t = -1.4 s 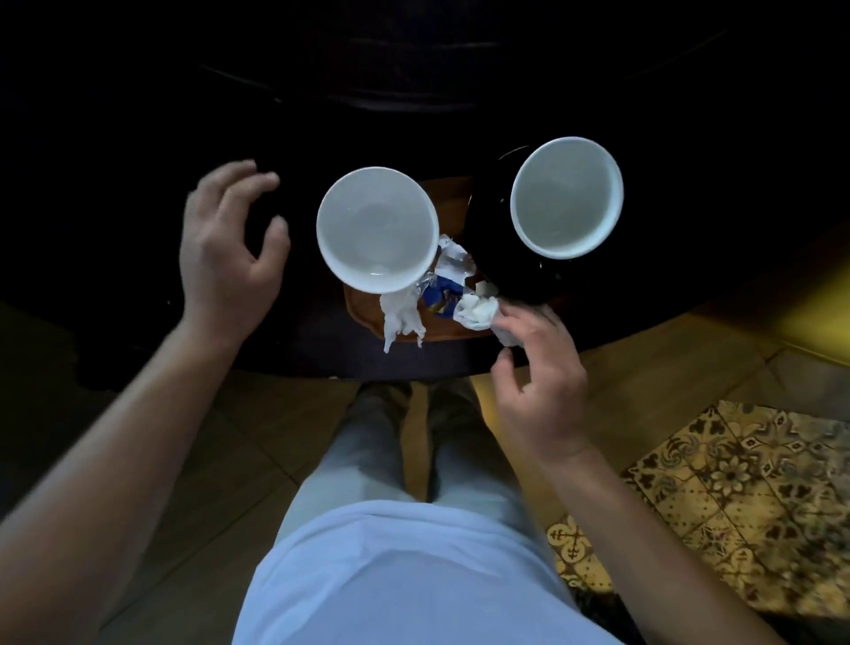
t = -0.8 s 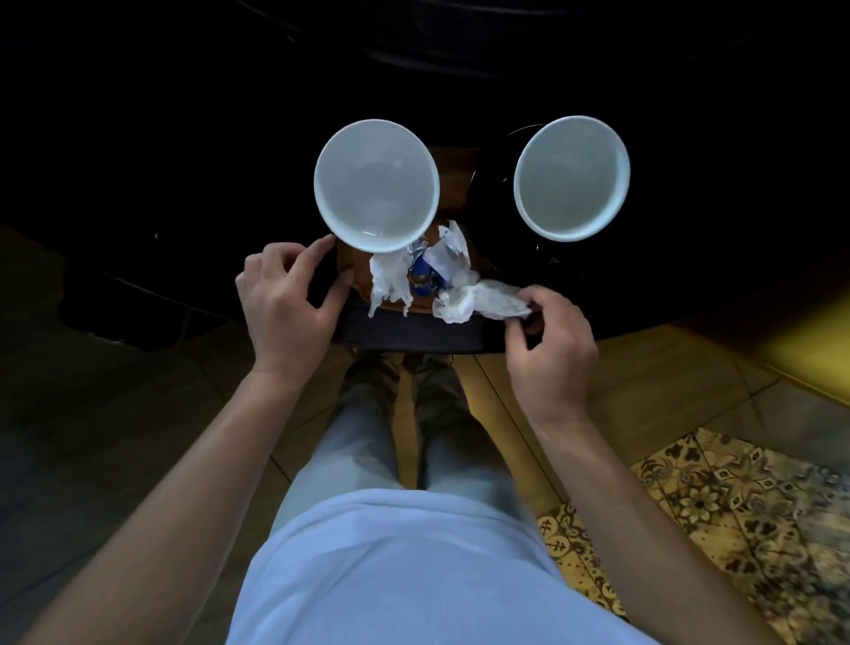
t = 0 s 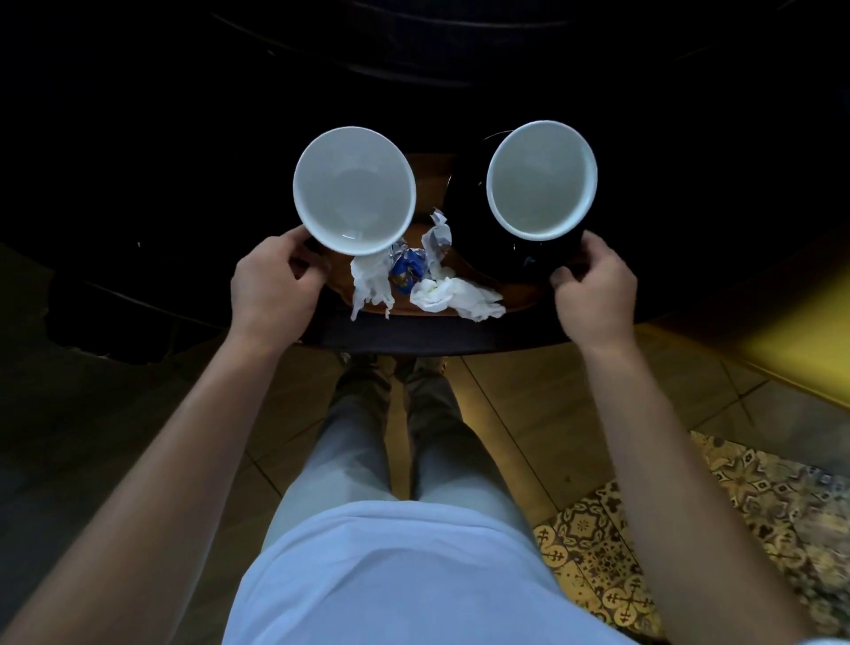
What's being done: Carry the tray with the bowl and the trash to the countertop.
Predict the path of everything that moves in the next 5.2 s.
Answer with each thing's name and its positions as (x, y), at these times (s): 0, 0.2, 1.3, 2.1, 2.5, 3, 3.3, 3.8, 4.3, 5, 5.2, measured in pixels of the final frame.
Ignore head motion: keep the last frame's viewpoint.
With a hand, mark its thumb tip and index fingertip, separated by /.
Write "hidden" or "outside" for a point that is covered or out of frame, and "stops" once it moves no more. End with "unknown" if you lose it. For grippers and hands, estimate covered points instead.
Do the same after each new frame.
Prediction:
wooden tray with bowl, cup and trash: (436, 238) (436, 238) (431, 218) (308, 214) outside outside outside outside outside outside outside
crumpled white tissue: (457, 298) (457, 298) (455, 285) (414, 312) (38, 578) outside outside outside outside outside outside
left hand: (318, 259)/(312, 229) (318, 262)/(316, 232) (311, 256)/(306, 214) (19, 352)/outside outside outside outside outside outside outside outside
right hand: (554, 266)/(566, 235) (547, 268)/(556, 235) (546, 275)/(561, 221) (648, 268)/(658, 93) (304, 445)/(273, 188) outside outside outside outside outside outside

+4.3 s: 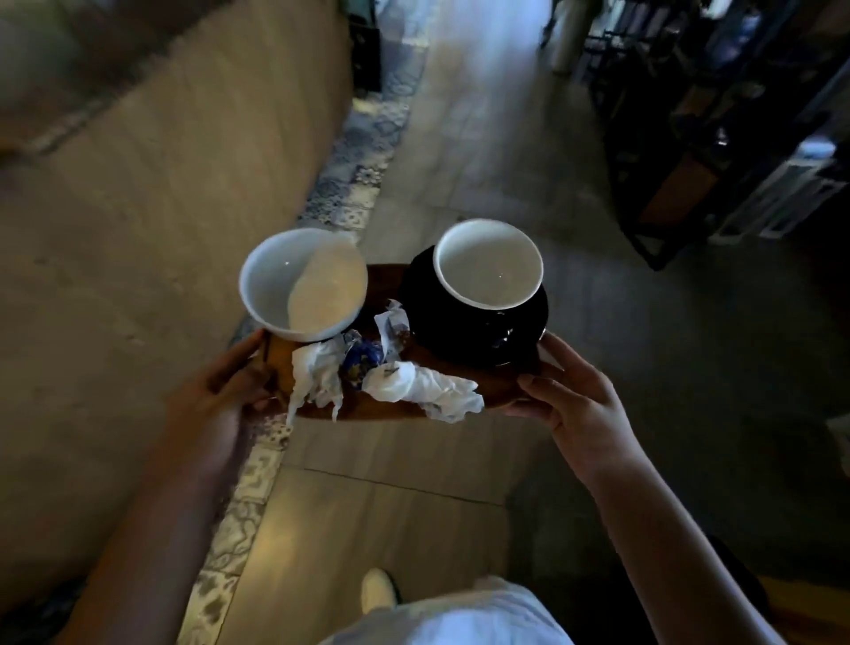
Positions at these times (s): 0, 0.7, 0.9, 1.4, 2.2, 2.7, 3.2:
wooden tray with bowl, cup and trash: (398, 342) (42, 242) outside outside outside outside outside
crumpled white tissue: (424, 390) (102, 255) outside outside outside outside outside
left hand: (263, 372)/(275, 342) outside outside outside outside outside outside
right hand: (527, 381)/(523, 329) (179, 205)/(155, 177) (69, 204)/(54, 181) outside outside outside outside

